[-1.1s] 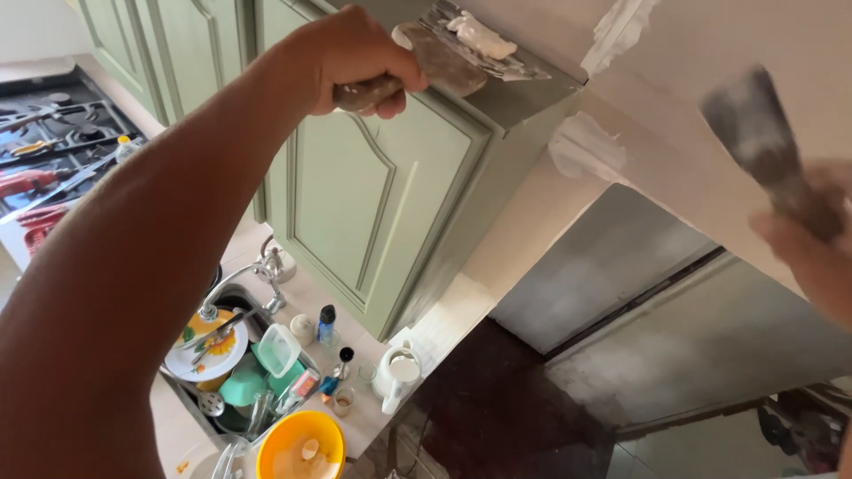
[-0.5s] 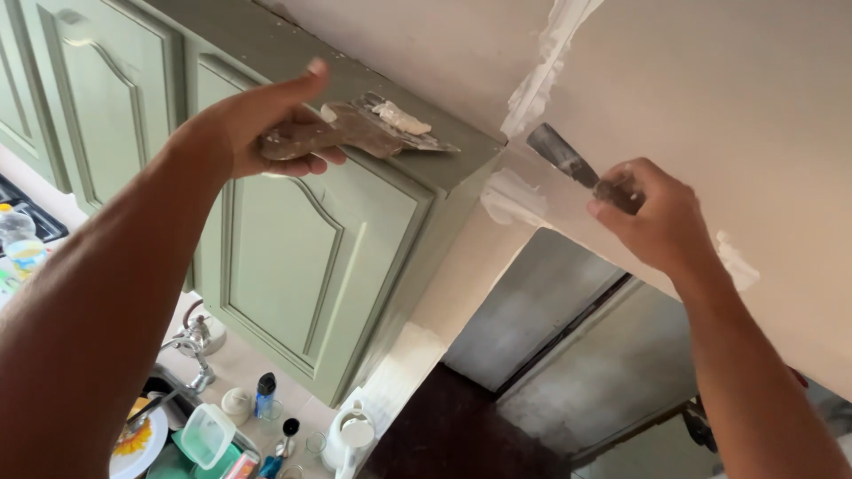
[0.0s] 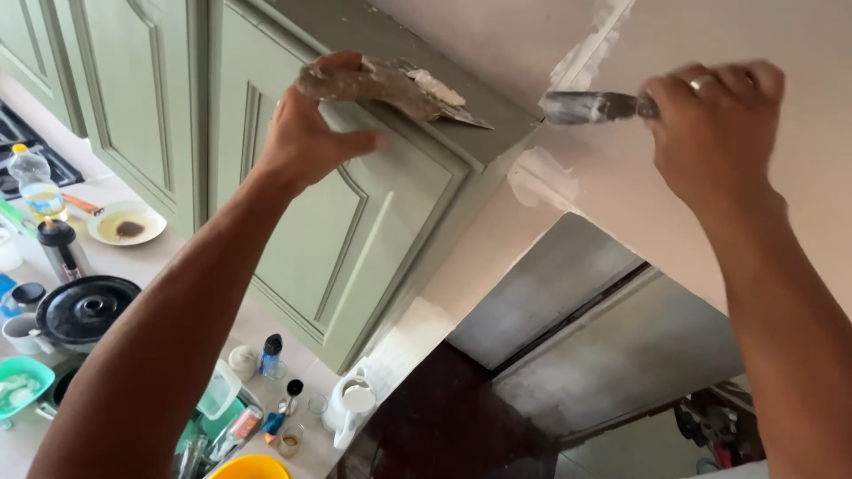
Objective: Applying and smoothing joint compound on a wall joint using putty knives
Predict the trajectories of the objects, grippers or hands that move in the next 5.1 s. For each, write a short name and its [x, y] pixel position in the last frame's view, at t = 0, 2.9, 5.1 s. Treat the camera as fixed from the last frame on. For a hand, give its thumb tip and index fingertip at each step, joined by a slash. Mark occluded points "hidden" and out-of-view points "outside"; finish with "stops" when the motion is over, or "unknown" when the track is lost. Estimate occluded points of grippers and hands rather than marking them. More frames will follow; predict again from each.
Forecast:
left hand: [375, 135]/[358, 59] [404, 94]/[383, 80] [391, 92]/[382, 90]

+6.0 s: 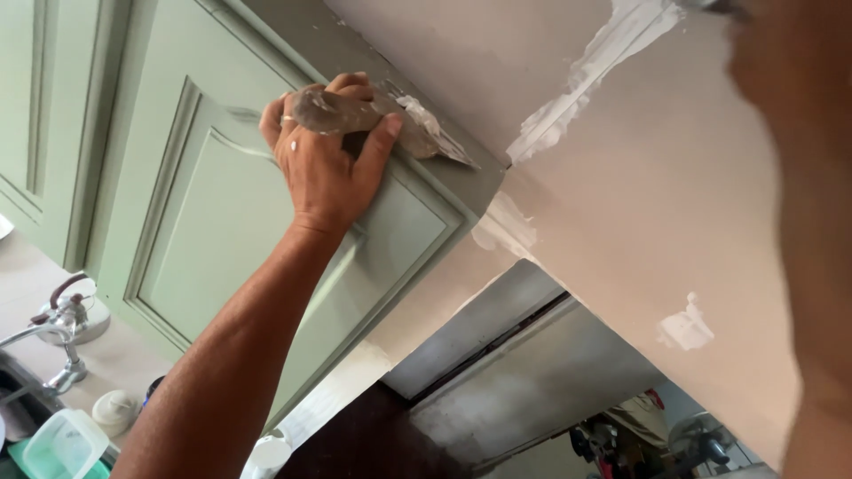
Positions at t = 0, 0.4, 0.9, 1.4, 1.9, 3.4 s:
narrow putty knife: [712, 5] [717, 9] outside outside [605, 24] [498, 159]
left hand: [389, 118]/[371, 103] [399, 121]/[372, 88] [399, 123]/[376, 105] [401, 125]/[377, 105] [405, 125]/[384, 107] [380, 109]/[362, 108]
right hand: [746, 21]/[719, 8] [764, 29]/[736, 20] [662, 15]/outside [564, 30]/outside [596, 60]/[617, 22] [520, 159]/[501, 157]

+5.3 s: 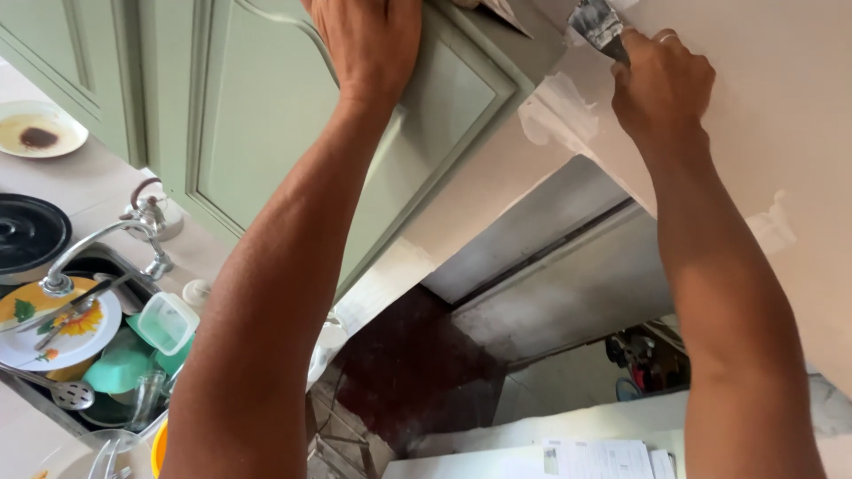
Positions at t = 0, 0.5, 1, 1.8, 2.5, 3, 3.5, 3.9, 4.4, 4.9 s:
narrow putty knife: [611, 40] [623, 46] [646, 59] [578, 17] [610, 21] outside outside outside outside outside
right hand: [620, 70]/[625, 42] [632, 72]/[640, 47] [669, 85]/[664, 67] [621, 42]/[596, 29] [611, 37]/[587, 24] outside outside outside outside [793, 3]/outside

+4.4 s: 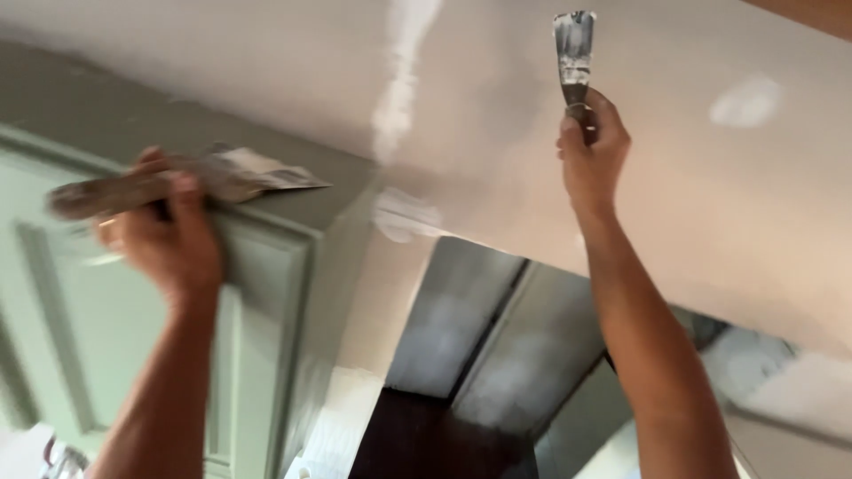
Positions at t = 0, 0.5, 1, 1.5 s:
narrow putty knife: [575, 85] [483, 72] [457, 131] [472, 205]
left hand: [182, 178]/[163, 158] [192, 174]/[189, 163] [209, 172]/[205, 166] [223, 172]/[177, 153]
right hand: [569, 121]/[573, 92] [494, 98]/[505, 83] [469, 146]/[478, 130] [481, 227]/[473, 223]

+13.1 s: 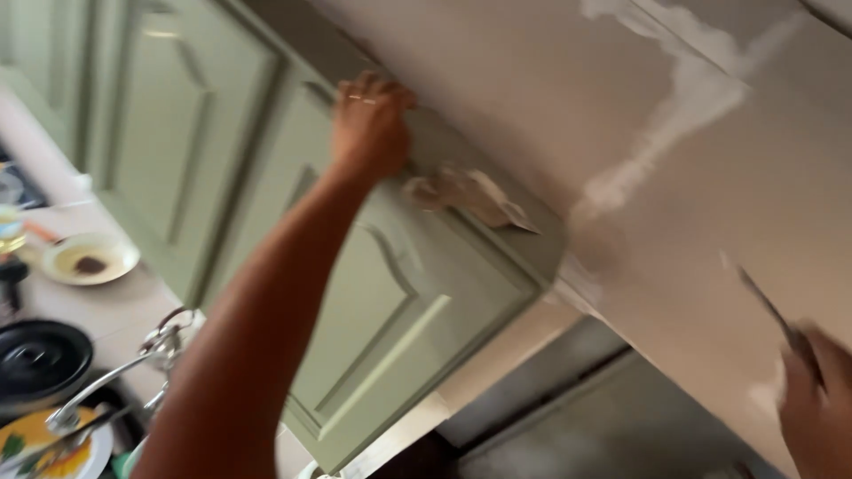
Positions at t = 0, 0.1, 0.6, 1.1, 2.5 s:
narrow putty knife: [780, 319] [782, 278] [740, 92] [718, 13] [772, 10]
left hand: [393, 124]/[415, 106] [388, 121]/[418, 97] [371, 124]/[406, 93] stops
right hand: [785, 344]/[799, 328] [792, 298]/[804, 285] [749, 120]/[758, 110] [697, 28]/[732, 25] [780, 34]/outside

